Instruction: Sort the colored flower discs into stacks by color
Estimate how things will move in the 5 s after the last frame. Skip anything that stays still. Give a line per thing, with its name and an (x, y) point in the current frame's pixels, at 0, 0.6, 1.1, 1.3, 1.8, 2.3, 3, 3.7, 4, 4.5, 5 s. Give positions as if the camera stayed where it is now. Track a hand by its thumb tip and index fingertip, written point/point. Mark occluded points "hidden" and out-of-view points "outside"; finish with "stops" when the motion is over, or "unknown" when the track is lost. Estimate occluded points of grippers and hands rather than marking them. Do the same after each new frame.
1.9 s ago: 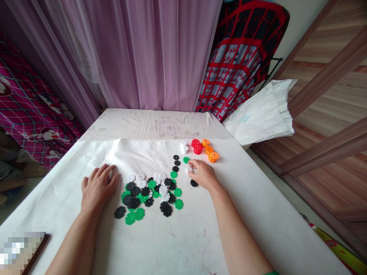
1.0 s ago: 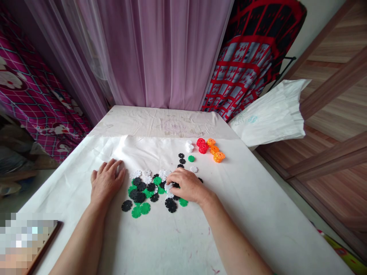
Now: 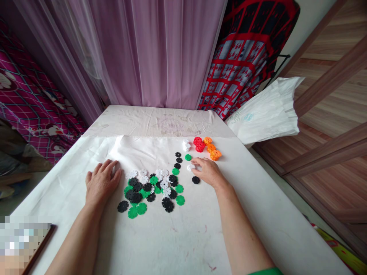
white flower disc: (165, 184) (165, 184) (165, 184) (171, 175) (191, 166) (191, 167) (191, 167) hidden hidden hidden hidden
white flower disc: (166, 191) (166, 191) (166, 191) (166, 191) (166, 191) (166, 191) (180, 178) (191, 167) stops
right hand: (194, 169)/(190, 164) (191, 168)/(187, 165) (165, 188)/(161, 184) (175, 178)/(171, 173) (193, 169)/(191, 164) (186, 172)/(183, 170) (169, 184)/(168, 189) (192, 164)/(192, 163) (190, 167)/(191, 162) (190, 170)/(189, 163) (171, 196)/(165, 197)

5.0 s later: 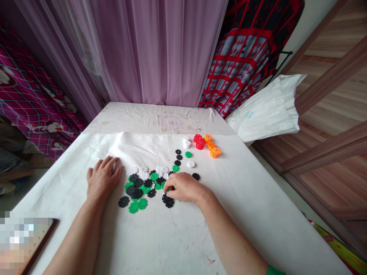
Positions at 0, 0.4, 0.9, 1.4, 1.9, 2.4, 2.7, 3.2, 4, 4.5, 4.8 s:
white flower disc: hidden (166, 194) (174, 182) (182, 170) (191, 162) (191, 162) (191, 163) (191, 163) (191, 163) hidden hidden
white flower disc: hidden hidden hidden hidden hidden hidden hidden hidden (177, 179) (195, 161) (192, 162)
black flower disc: (166, 198) (169, 193) (176, 189) (182, 185) (182, 185) (182, 185) (182, 185) hidden hidden hidden hidden
right hand: (171, 192)/(165, 193) (175, 191)/(166, 189) (166, 191)/(165, 189) (183, 169)/(182, 170) (192, 160)/(192, 159) (188, 167)/(188, 159) (189, 166)/(189, 158) (177, 180)/(173, 175) (179, 181)/(175, 177) (192, 166)/(192, 158) (192, 166)/(191, 159)

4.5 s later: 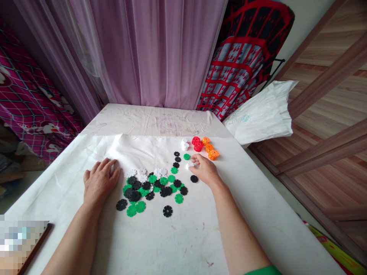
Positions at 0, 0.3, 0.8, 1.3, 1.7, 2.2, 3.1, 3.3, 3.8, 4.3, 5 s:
white flower disc: (163, 172) (163, 172) (163, 172) (163, 172) (196, 159) (189, 164) stops
left hand: (118, 166)/(117, 161) (118, 167)/(117, 161) (118, 166)/(116, 162) (118, 167)/(116, 161) (118, 167)/(116, 161) (118, 167)/(117, 161) (118, 167)/(117, 161) (118, 168)/(117, 161) (132, 170)/(132, 160) (143, 176)/(142, 164) (145, 200)/(148, 190)
right hand: (191, 168)/(190, 160) (190, 168)/(189, 161) (189, 168)/(186, 163) (163, 175)/(159, 172) (190, 162)/(188, 158) (191, 167)/(187, 160) (196, 164)/(189, 165) (161, 175)/(155, 168) (149, 192)/(146, 184) (175, 184)/(169, 183) (167, 194)/(163, 195)

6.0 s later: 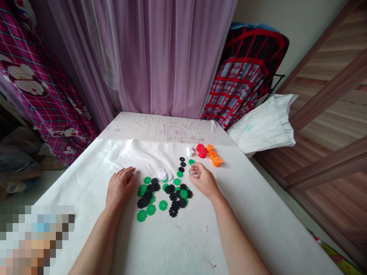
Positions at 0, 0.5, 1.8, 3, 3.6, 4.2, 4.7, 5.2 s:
white flower disc: (162, 175) (162, 175) (166, 180) hidden (194, 169) hidden hidden hidden
white flower disc: hidden hidden hidden (162, 182) (166, 181) (196, 168) stops
right hand: (190, 175)/(190, 168) (195, 172)/(194, 163) (165, 182)/(161, 175) (184, 172)/(181, 170) (167, 183)/(164, 175) (197, 171)/(197, 163) (194, 170)/(189, 165) (167, 186)/(166, 181)

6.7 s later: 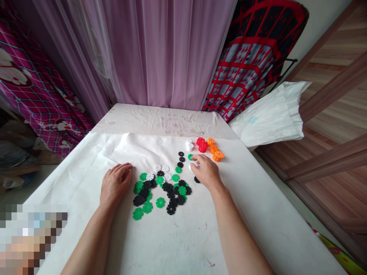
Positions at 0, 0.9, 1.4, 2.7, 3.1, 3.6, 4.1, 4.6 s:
white flower disc: (168, 177) (160, 181) (159, 181) (197, 161) (195, 164) (194, 165) (193, 165) hidden
right hand: (191, 165)/(188, 160) (164, 183)/(157, 183) (159, 184)/(158, 180) (195, 164)/(196, 157) (196, 167)/(195, 161) (186, 168)/(182, 167) (170, 179)/(167, 174) (180, 176)/(177, 172)

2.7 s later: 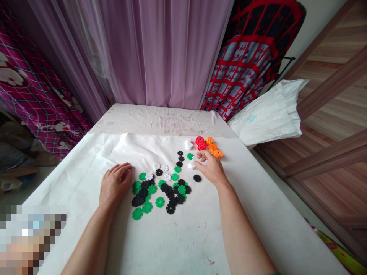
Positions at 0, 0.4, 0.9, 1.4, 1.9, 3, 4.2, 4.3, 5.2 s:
white flower disc: (167, 176) (167, 176) (167, 176) (167, 177) (171, 177) (194, 162) hidden hidden hidden
white flower disc: (165, 168) (165, 168) (165, 168) (165, 168) (165, 168) (165, 168) (193, 163) stops
right hand: (194, 162)/(196, 156) (195, 166)/(195, 160) (186, 167)/(182, 166) (169, 178)/(167, 174) (180, 175)/(176, 171) (196, 164)/(194, 159) (199, 162)/(200, 155) (197, 163)/(197, 156) (156, 167)/(157, 163)

